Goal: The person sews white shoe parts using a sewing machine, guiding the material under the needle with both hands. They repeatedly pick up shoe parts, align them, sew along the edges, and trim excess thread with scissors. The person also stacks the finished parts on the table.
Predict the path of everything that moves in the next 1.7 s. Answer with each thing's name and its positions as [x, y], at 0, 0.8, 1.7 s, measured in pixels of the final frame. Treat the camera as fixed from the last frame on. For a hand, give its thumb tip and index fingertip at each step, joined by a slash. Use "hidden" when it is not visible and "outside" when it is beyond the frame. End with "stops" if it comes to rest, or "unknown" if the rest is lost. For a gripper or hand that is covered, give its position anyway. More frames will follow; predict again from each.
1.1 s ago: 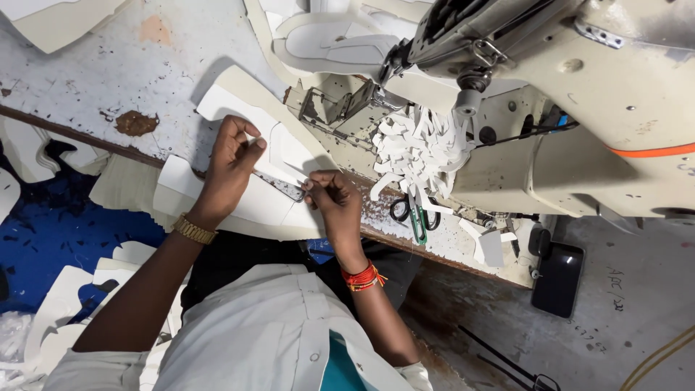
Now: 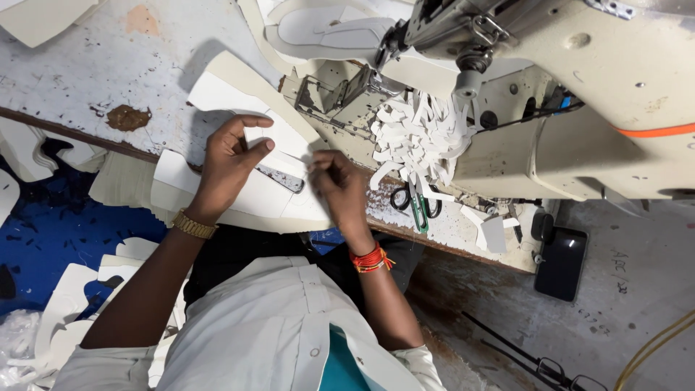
left hand: [274, 145]/[270, 126] [282, 144]/[283, 126] [282, 142]/[284, 124]
right hand: [321, 168]/[316, 157] [309, 174]/[311, 121] [308, 173]/[314, 118]

